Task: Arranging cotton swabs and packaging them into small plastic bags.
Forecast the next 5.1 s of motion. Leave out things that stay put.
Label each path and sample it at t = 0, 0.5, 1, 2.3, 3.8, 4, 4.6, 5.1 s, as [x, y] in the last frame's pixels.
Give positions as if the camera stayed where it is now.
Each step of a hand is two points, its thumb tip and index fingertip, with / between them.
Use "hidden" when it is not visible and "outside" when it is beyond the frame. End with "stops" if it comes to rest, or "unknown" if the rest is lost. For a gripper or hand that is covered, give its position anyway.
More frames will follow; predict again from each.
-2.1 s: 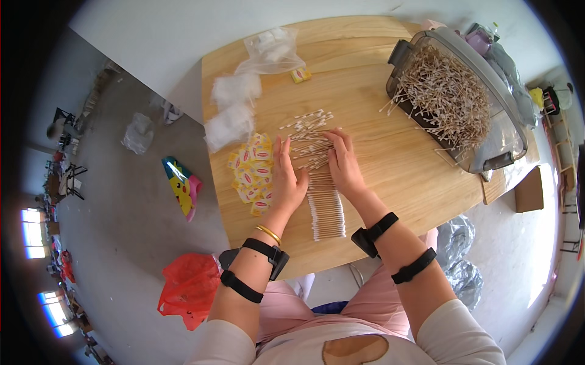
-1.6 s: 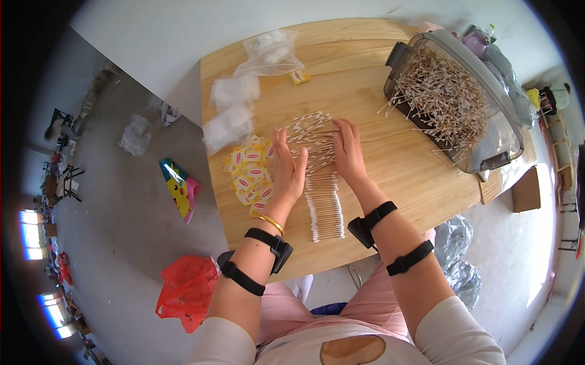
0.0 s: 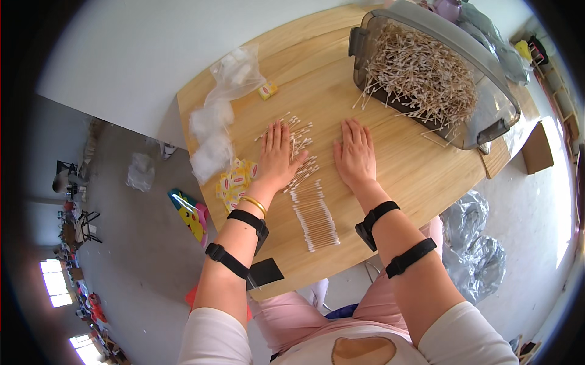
left hand: [303, 151]/[280, 124] [273, 156]/[265, 158] [297, 174]/[292, 176] [290, 157]/[285, 155] [324, 187]/[296, 151] [328, 194]/[299, 158] [279, 179]/[254, 160] [293, 164]/[271, 142]

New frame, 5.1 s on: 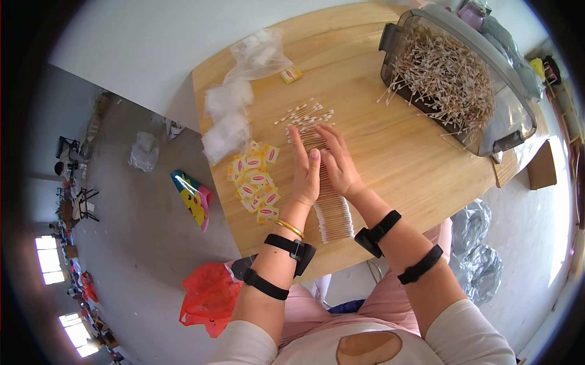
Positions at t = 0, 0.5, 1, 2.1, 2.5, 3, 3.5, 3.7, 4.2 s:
left hand: [316, 150]/[291, 127] [287, 138]/[266, 124] [306, 130]/[280, 111] unknown
right hand: [321, 153]/[317, 128] [339, 122]/[336, 103] [332, 116]/[330, 99] unknown

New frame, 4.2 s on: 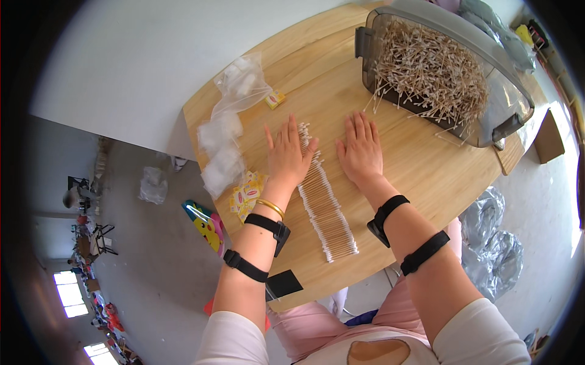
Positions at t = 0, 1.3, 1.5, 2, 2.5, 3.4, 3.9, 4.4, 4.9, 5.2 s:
left hand: [315, 140]/[290, 115] [324, 159]/[291, 136] [281, 145]/[257, 134] unknown
right hand: [340, 140]/[350, 116] [341, 138]/[350, 115] [337, 135]/[341, 113] [308, 122]/[314, 98] [308, 113]/[310, 97] [367, 196]/[375, 165] [361, 196]/[370, 165] stops

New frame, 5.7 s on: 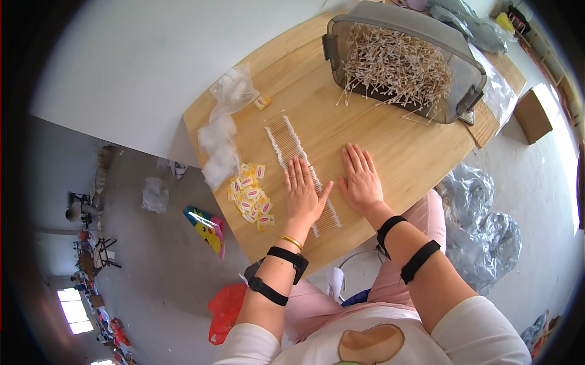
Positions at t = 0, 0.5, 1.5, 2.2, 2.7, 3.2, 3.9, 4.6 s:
right hand: [342, 176]/[348, 148] [342, 175]/[348, 148] [308, 178]/[302, 164] [304, 145]/[298, 131] [305, 132]/[299, 120] [302, 130]/[299, 116] [280, 115]/[276, 102] [316, 178]/[309, 157]

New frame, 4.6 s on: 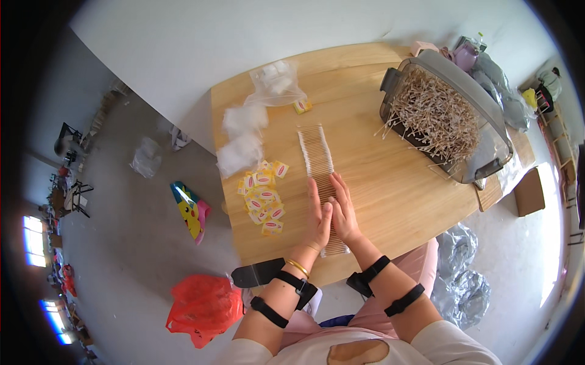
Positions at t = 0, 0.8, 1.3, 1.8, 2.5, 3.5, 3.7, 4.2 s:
left hand: [327, 205]/[309, 180] [357, 207]/[331, 174] [354, 241]/[333, 206] unknown
right hand: [334, 198]/[333, 175] [370, 213]/[382, 191] stops

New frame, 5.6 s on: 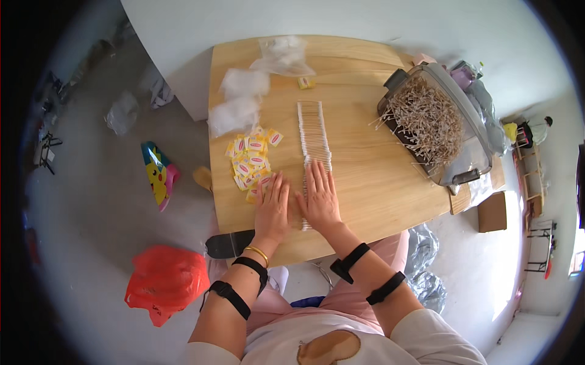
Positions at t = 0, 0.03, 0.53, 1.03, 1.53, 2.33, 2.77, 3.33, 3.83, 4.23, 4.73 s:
left hand: [287, 201]/[287, 178] [287, 201]/[287, 178] [289, 201]/[288, 178] [328, 238]/[319, 206] [325, 207]/[301, 178] [322, 169]/[296, 145] [316, 156]/[292, 134] [294, 257]/[293, 241] [291, 263]/[288, 248] [305, 257]/[301, 239] [319, 240]/[313, 216]
right hand: [296, 191]/[309, 162] [296, 188]/[310, 159] [303, 175]/[318, 149] [339, 214]/[349, 192] [332, 206]/[335, 183] [330, 162]/[333, 140] [332, 153]/[333, 133] [353, 225]/[352, 213] [321, 227]/[324, 205] [319, 221]/[322, 203] [327, 217]/[325, 208]

